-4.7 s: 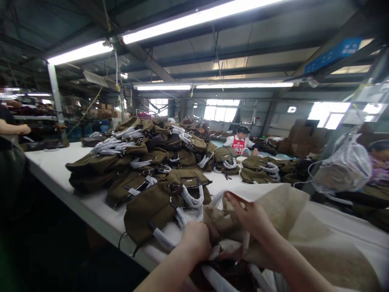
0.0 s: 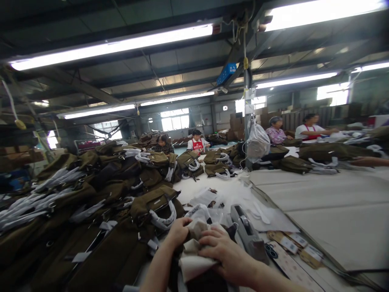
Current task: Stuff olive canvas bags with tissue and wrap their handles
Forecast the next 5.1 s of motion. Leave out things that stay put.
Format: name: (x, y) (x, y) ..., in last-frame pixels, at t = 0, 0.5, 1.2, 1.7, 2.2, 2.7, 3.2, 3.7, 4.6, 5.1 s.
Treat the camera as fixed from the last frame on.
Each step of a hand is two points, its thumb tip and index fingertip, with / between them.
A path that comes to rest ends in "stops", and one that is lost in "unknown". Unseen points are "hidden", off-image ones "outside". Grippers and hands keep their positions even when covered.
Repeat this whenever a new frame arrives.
olive canvas bag: (207, 279) (204, 275) (205, 285) (203, 289) (203, 278) (205, 276) (210, 273) (209, 268) (205, 277) (212, 272)
beige tissue paper sheet: (197, 253) (199, 242) (196, 256) (198, 259) (201, 247) (214, 248) (229, 249) (219, 251) (200, 254) (224, 243)
left hand: (188, 232)/(196, 226) (194, 230)/(196, 228) (190, 227)/(194, 223) (194, 226)/(194, 232) (193, 223)/(193, 234) (211, 248)/(216, 246) (224, 263)/(231, 251) (221, 264)/(225, 249) (196, 254)/(197, 257) (219, 231)/(222, 234)
right hand: (212, 270)/(196, 260) (217, 260)/(203, 249) (215, 268)/(205, 271) (215, 271)/(204, 273) (215, 249)/(213, 248) (224, 247)/(216, 237) (228, 234)/(235, 234) (224, 228)/(227, 235) (206, 246)/(199, 244) (228, 221)/(237, 238)

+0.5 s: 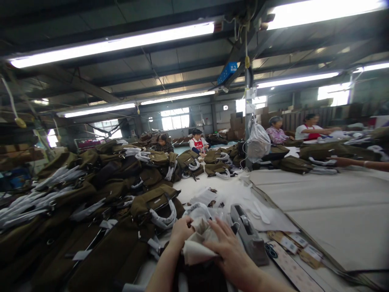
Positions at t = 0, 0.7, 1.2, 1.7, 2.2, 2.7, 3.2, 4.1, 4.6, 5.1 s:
olive canvas bag: (204, 274) (204, 284) (203, 288) (203, 277) (205, 275) (210, 272) (209, 267) (205, 277) (212, 271) (207, 276)
beige tissue paper sheet: (199, 242) (197, 256) (198, 258) (201, 247) (214, 248) (229, 249) (219, 250) (200, 254) (224, 242) (187, 266)
left hand: (194, 229)/(196, 227) (190, 227)/(194, 223) (194, 226)/(194, 232) (193, 223)/(193, 233) (211, 248)/(217, 246) (224, 263)/(231, 251) (221, 264)/(225, 249) (196, 253)/(197, 257) (219, 230)/(222, 233) (239, 246)/(236, 248)
right hand: (217, 259)/(203, 249) (215, 267)/(205, 271) (215, 271)/(204, 273) (215, 248)/(213, 247) (224, 247)/(216, 237) (228, 234)/(235, 234) (224, 228)/(227, 235) (206, 245)/(199, 243) (228, 221)/(237, 238) (235, 236)/(235, 243)

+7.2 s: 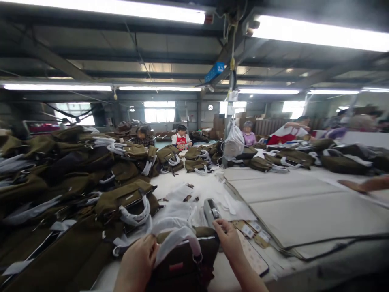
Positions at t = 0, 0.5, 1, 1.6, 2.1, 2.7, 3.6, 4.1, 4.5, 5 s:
olive canvas bag: (184, 261) (178, 266) (171, 266) (164, 277) (167, 277) (174, 278) (156, 271) (154, 274) (149, 281) (149, 279)
left hand: (152, 245)/(157, 248) (152, 248)/(157, 242) (120, 245)/(116, 258) (151, 249)/(156, 245) (152, 263)/(147, 233) (156, 234)/(149, 250) (164, 227)/(159, 241) (155, 223)/(152, 234) (154, 223)/(151, 235) (153, 225)/(148, 238)
right hand: (214, 222)/(213, 227) (208, 225)/(207, 230) (208, 225)/(208, 227) (174, 246)/(174, 254) (181, 262)/(182, 228) (214, 249)/(211, 237) (203, 251)/(201, 251) (202, 247)/(197, 237) (205, 247)/(200, 244) unknown

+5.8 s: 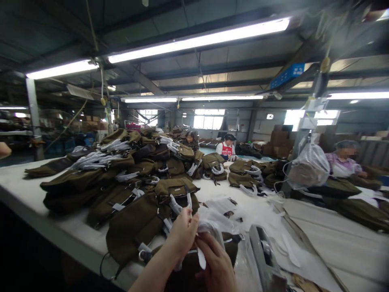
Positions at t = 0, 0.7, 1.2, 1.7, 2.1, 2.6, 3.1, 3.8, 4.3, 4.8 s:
olive canvas bag: (191, 264) (195, 270) (196, 269) (199, 273) (200, 275) (188, 282) (193, 288) (194, 261) (201, 273) (207, 258)
white handle wrap strip: (197, 239) (203, 221) (203, 223) (206, 248) (211, 244) (209, 235) (216, 240) (212, 212) (209, 222) (210, 229)
left hand: (198, 213)/(195, 215) (201, 218)/(199, 232) (203, 217)/(200, 234) (211, 229)/(207, 245) (211, 237)/(208, 255) (212, 234)/(221, 223) (222, 254)/(221, 228) (201, 212)/(210, 202) (209, 234)/(204, 212) (199, 227)/(200, 226)
right hand: (208, 261)/(190, 237) (205, 223)/(207, 231) (207, 225)/(212, 234) (207, 234)/(205, 241) (211, 220)/(219, 237) (213, 222)/(213, 229) (220, 220)/(221, 228) (238, 245)/(239, 250) outside outside

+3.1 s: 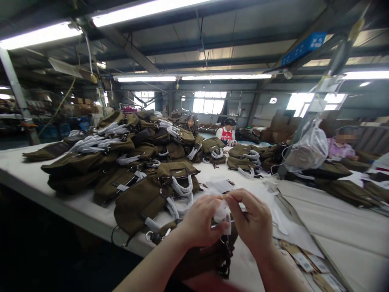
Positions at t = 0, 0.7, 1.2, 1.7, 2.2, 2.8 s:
olive canvas bag: (199, 253) (197, 234) (195, 246) (198, 230) (199, 233) (198, 234)
white handle wrap strip: (221, 214) (215, 191) (204, 201) (202, 206) (192, 254) (203, 182)
left hand: (227, 226)/(226, 205) (205, 190)/(214, 182) (213, 209)/(208, 191) (202, 204)/(203, 203) (199, 230)/(194, 206) (201, 197)/(194, 192)
right hand: (227, 197)/(228, 204) (241, 219)/(241, 223) (231, 278)/(225, 279) (233, 265)/(228, 263) outside/(340, 285) (326, 283)/(320, 278)

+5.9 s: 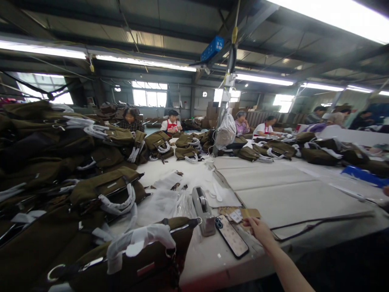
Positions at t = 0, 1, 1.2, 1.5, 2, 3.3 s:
brown hang tag with white label: (246, 225) (236, 229) (222, 274) outside outside outside
right hand: (249, 217)/(243, 221) (232, 217)/(228, 217) (212, 250)/(205, 249) outside outside outside

